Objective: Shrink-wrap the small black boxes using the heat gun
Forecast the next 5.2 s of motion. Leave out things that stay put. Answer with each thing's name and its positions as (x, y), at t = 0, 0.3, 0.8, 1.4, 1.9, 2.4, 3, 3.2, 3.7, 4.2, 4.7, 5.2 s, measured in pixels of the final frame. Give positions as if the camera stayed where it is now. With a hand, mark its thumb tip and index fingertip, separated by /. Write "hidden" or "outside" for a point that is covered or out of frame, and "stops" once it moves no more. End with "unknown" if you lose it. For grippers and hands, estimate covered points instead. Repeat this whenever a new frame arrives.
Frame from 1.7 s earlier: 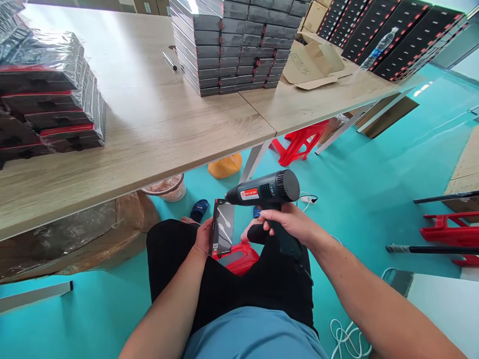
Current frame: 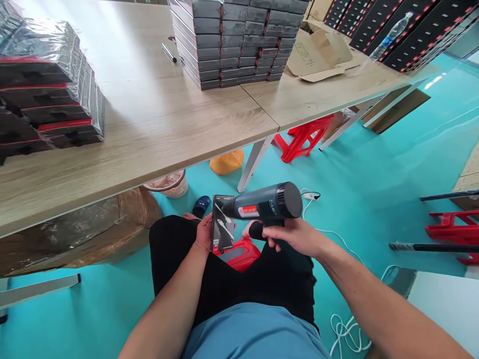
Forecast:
dark heat gun with red label: (266, 203) (264, 207) (245, 230) (265, 239) (277, 224) (262, 222) (252, 221) (273, 213) (275, 215) (284, 228) (276, 223) (270, 202)
small black box in shrink film: (223, 222) (222, 222) (219, 218) (218, 222) (212, 218) (203, 218) (197, 217) (211, 217) (209, 220) (212, 220) (219, 223) (223, 229)
left hand: (213, 214)/(223, 211) (212, 214)/(221, 210) (212, 215)/(219, 211) (208, 212)/(221, 207) (202, 209)/(213, 208) (198, 212)/(204, 212) (198, 213)/(204, 211) (196, 214)/(201, 212) (203, 216)/(205, 210) (207, 222)/(206, 215) (215, 222)/(216, 216) (220, 223)/(219, 220)
right hand: (260, 235)/(262, 238) (261, 237)/(262, 239) (255, 256)/(255, 252) (271, 267)/(274, 264) (271, 247)/(269, 249) (261, 243)/(257, 243) (252, 244)/(252, 248) (262, 231)/(260, 233) (271, 229)/(267, 230) (285, 246)/(278, 245) (273, 243)/(269, 247) (266, 220)/(263, 224)

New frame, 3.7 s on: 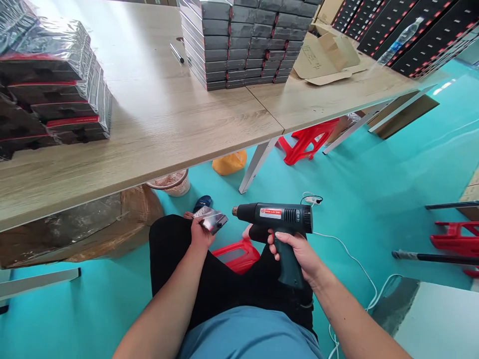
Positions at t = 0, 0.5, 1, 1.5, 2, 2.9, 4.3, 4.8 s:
dark heat gun with red label: (278, 217) (287, 231) (279, 226) (274, 204) (264, 227) (276, 236) (282, 212) (248, 237)
small black box in shrink film: (211, 219) (215, 220) (221, 223) (226, 230) (222, 226) (215, 220) (221, 233) (220, 221)
left hand: (206, 215)/(208, 209) (210, 221)/(209, 215) (218, 221)/(218, 216) (222, 223)/(222, 220) unknown
right hand: (275, 232)/(270, 233) (288, 250)/(281, 248) (276, 247)/(271, 250) (270, 223)/(266, 227) (269, 248)/(271, 248) (273, 262)/(274, 265) (280, 229)/(273, 230) (255, 261)/(260, 259)

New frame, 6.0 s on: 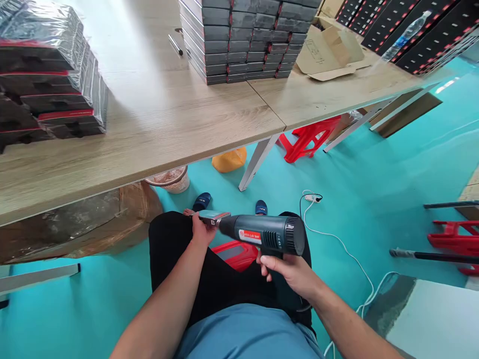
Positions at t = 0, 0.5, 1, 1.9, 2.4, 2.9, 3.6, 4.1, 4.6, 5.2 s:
dark heat gun with red label: (266, 233) (274, 226) (287, 225) (285, 236) (285, 212) (274, 201) (298, 210) (271, 214) (262, 214) (275, 214)
small black box in shrink film: (211, 216) (214, 217) (213, 219) (215, 219) (224, 227) (224, 230) (228, 214) (222, 216) (220, 218) (224, 213)
left hand: (200, 211)/(207, 209) (202, 211)/(206, 209) (206, 215)/(209, 209) (208, 219)/(209, 212) (217, 220)/(217, 214) (219, 221)/(221, 218) (221, 220)/(222, 212) (222, 222)/(226, 213) (221, 222)/(226, 213) (219, 221)/(223, 211)
right hand: (265, 253)/(261, 258) (266, 247)/(262, 248) (286, 243)/(279, 242) (282, 257)/(275, 253) (280, 232)/(274, 233) (272, 222)/(268, 225) (297, 227)/(291, 226) (272, 235)/(266, 233) (264, 235)/(263, 236) (274, 233)/(269, 231)

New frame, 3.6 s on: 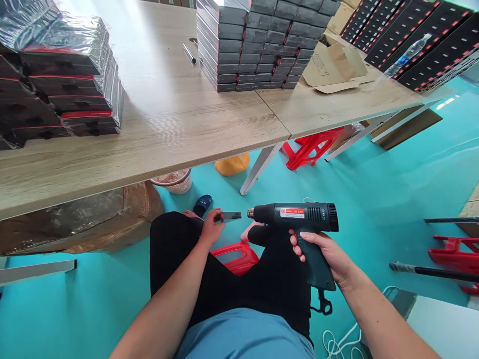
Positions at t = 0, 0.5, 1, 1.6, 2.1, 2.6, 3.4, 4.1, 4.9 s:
dark heat gun with red label: (299, 216) (273, 219) (264, 218) (277, 219) (276, 218) (278, 218) (282, 211) (271, 245) (262, 231)
small black box in shrink film: (228, 216) (222, 219) (221, 220) (225, 216) (226, 219) (223, 216) (222, 222) (221, 225) (219, 229)
right hand: (299, 233)/(292, 232) (273, 239)/(268, 237) (266, 239)/(264, 240) (276, 238)/(271, 235) (266, 240)/(264, 241) (276, 236)/(273, 235) (276, 229)/(272, 233) (273, 272)/(272, 269) (268, 250)/(269, 250)

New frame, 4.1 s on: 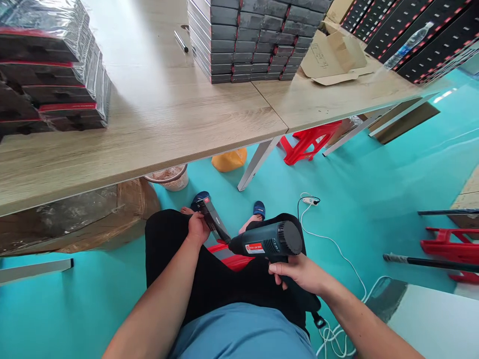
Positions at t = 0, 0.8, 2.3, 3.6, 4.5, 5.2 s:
dark heat gun with red label: (267, 241) (258, 228) (257, 228) (263, 210) (274, 200) (270, 218)
small black box in shrink film: (217, 222) (216, 226) (204, 221) (217, 223) (214, 226) (215, 220)
right hand: (269, 268)/(268, 265) (264, 247)/(265, 246) (256, 251)/(254, 253) (263, 234)/(260, 234) (268, 216)/(265, 218) (260, 240)/(256, 239)

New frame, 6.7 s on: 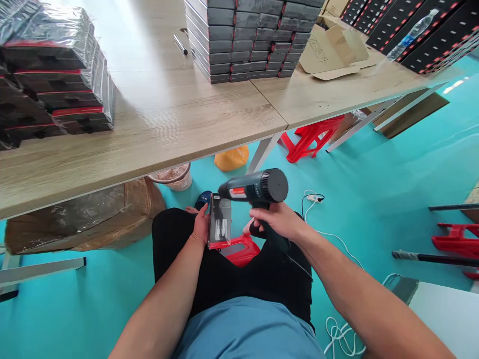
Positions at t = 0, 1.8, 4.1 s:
dark heat gun with red label: (254, 187) (276, 224) (277, 208)
left hand: (210, 203)/(224, 205) (206, 211)/(207, 206) unknown
right hand: (252, 216)/(256, 221) (274, 242)/(271, 246) (273, 227)/(268, 226)

